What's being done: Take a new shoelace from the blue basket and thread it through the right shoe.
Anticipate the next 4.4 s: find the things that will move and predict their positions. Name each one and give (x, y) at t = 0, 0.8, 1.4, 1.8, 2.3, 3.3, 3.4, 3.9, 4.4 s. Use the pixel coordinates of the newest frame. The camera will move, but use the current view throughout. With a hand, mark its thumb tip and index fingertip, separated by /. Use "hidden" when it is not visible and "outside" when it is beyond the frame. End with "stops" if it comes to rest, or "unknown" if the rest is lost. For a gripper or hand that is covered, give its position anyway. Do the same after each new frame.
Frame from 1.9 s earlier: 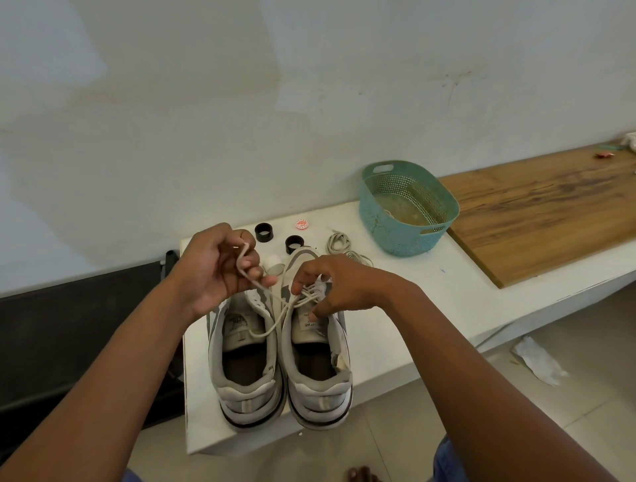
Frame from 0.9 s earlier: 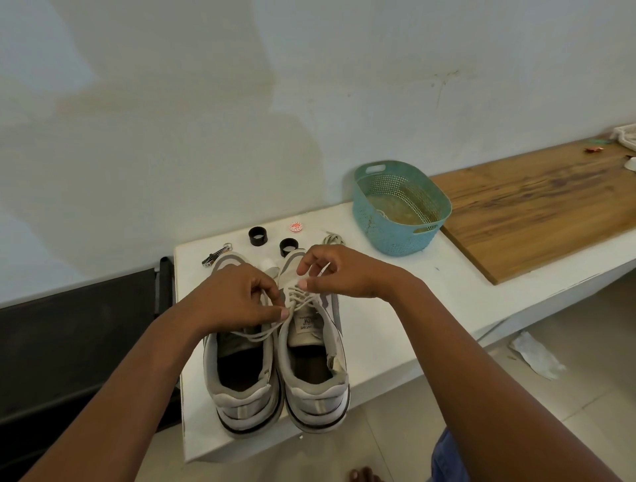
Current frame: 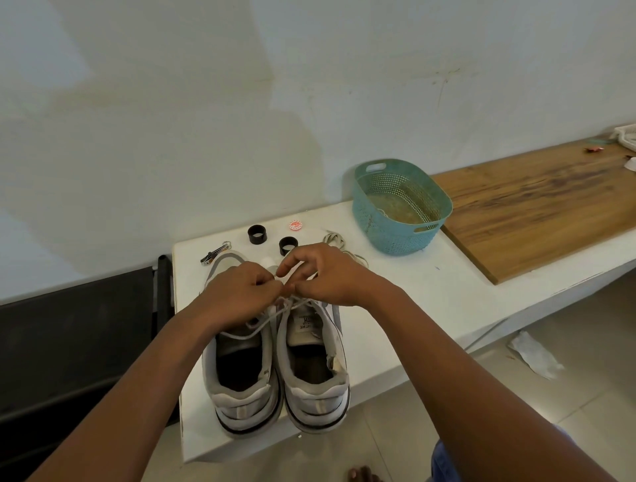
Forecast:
off-white shoelace: (295, 303) (295, 300) (297, 296) (299, 297) (310, 299) (317, 302) (318, 302) (316, 301) (312, 308)
left hand: (280, 284)/(264, 304) (288, 297)/(272, 309) (237, 219)/(243, 249) (246, 222)/(235, 249) (306, 289)/(307, 273) (324, 309)/(324, 284) (322, 310)/(324, 282) (319, 308)/(324, 279) (324, 312)/(327, 274)
right hand: (295, 288)/(282, 274) (297, 282)/(284, 262) (284, 270)/(284, 267) (292, 274)/(297, 262) (332, 315)/(329, 310) (334, 314)/(329, 310) (335, 310)/(329, 309) (338, 312)/(329, 309) (333, 304)/(327, 303)

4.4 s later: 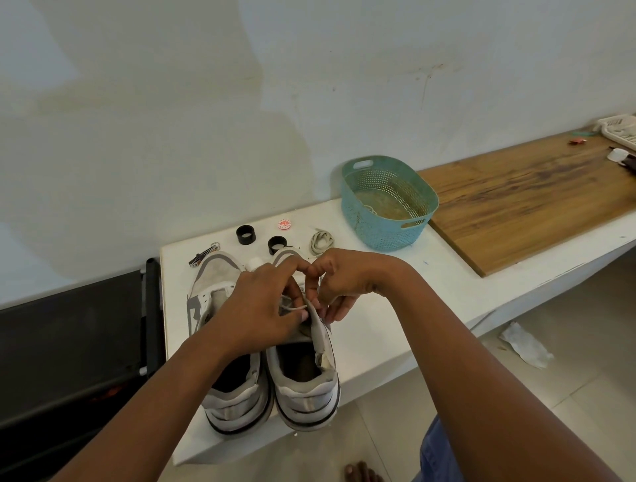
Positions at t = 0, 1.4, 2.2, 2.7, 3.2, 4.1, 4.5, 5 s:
off-white shoelace: (300, 306) (293, 297) (291, 301) (291, 296) stops
left hand: (311, 310)/(314, 271) (264, 284)/(253, 310) (267, 241)/(257, 250) (273, 233)/(280, 229) (279, 245)/(284, 235) (301, 273)/(293, 245) (318, 308)/(306, 284) (307, 309)/(301, 283)
right hand: (321, 302)/(316, 301) (327, 295)/(329, 301) (300, 256)/(296, 252) (289, 237)/(288, 233) (286, 248)/(287, 250) (291, 225)/(293, 229) (283, 231)/(288, 236) (286, 221)/(289, 225)

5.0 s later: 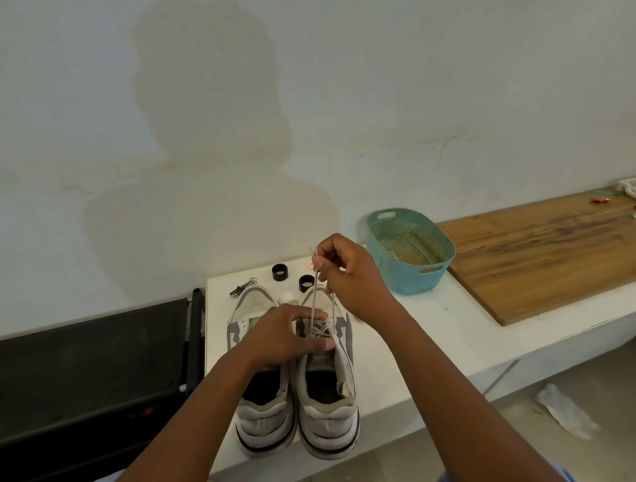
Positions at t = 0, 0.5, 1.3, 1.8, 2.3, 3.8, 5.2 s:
left hand: (332, 337)/(328, 315) (308, 311)/(310, 313) (306, 308)/(296, 329) (306, 333)/(303, 335) (307, 330)/(301, 328) (312, 340)/(307, 334) (305, 289)/(304, 313)
right hand: (319, 259)/(322, 263) (323, 256)/(325, 260) (341, 311)/(349, 319) (334, 329)/(339, 331) (342, 330)/(344, 327) (331, 325)/(332, 324) (332, 297)/(326, 305)

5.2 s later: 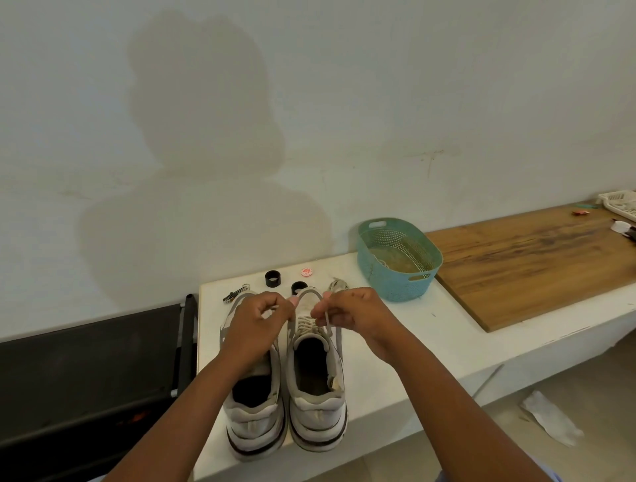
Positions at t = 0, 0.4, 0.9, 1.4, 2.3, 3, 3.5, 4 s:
left hand: (297, 295)/(295, 317) (295, 279)/(317, 285) (301, 307)/(308, 300) (305, 311)/(306, 307) (298, 313)/(303, 310) (282, 329)/(281, 333) (294, 330)/(296, 330) (287, 332)/(287, 333)
right hand: (323, 302)/(317, 310) (304, 309)/(303, 308) (317, 301)/(316, 306) (310, 314)/(307, 311) (306, 301)/(313, 305) (347, 336)/(351, 330) (327, 334)/(327, 332) (337, 334)/(341, 336)

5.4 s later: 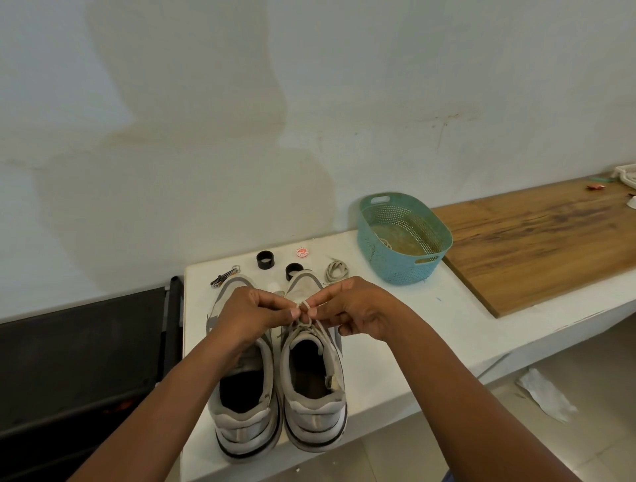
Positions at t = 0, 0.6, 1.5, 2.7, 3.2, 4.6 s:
left hand: (298, 312)/(299, 308) (300, 309)/(298, 302) (300, 318)/(304, 284) (306, 315)/(303, 312) (312, 316)/(304, 319) (285, 322)/(291, 324)
right hand: (309, 316)/(307, 310) (307, 317)/(307, 306) (307, 317)/(307, 313) (309, 313)/(306, 314) (312, 313)/(315, 310) (314, 326)/(321, 318)

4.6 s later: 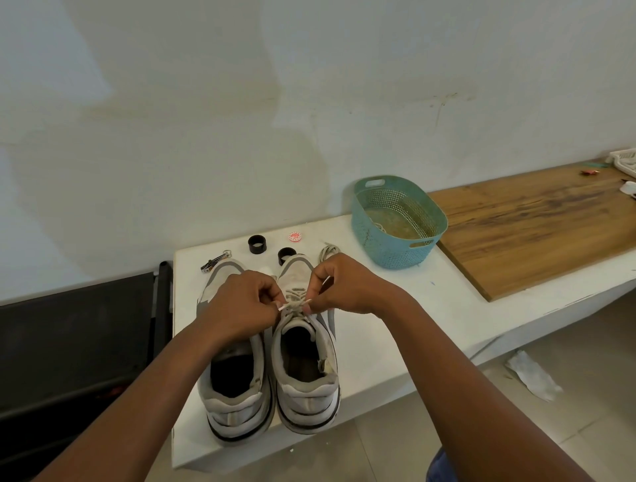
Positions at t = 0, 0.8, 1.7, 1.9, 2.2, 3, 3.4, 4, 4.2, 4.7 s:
left hand: (277, 306)/(284, 308) (281, 294)/(292, 289) (287, 297)/(289, 299) (289, 296)/(290, 297) (286, 293)/(288, 295) (281, 310)/(291, 296) (280, 307)/(278, 306) (271, 302)/(267, 303) (271, 305)/(267, 306) (282, 292)/(294, 276)
right hand: (307, 310)/(314, 303) (316, 313)/(316, 304) (306, 307)/(311, 308) (305, 310)/(311, 310) (310, 311)/(309, 309) (309, 311)/(307, 308) (307, 306)/(311, 307) (321, 310)/(324, 314) (322, 311)/(325, 314) (319, 288)/(317, 294)

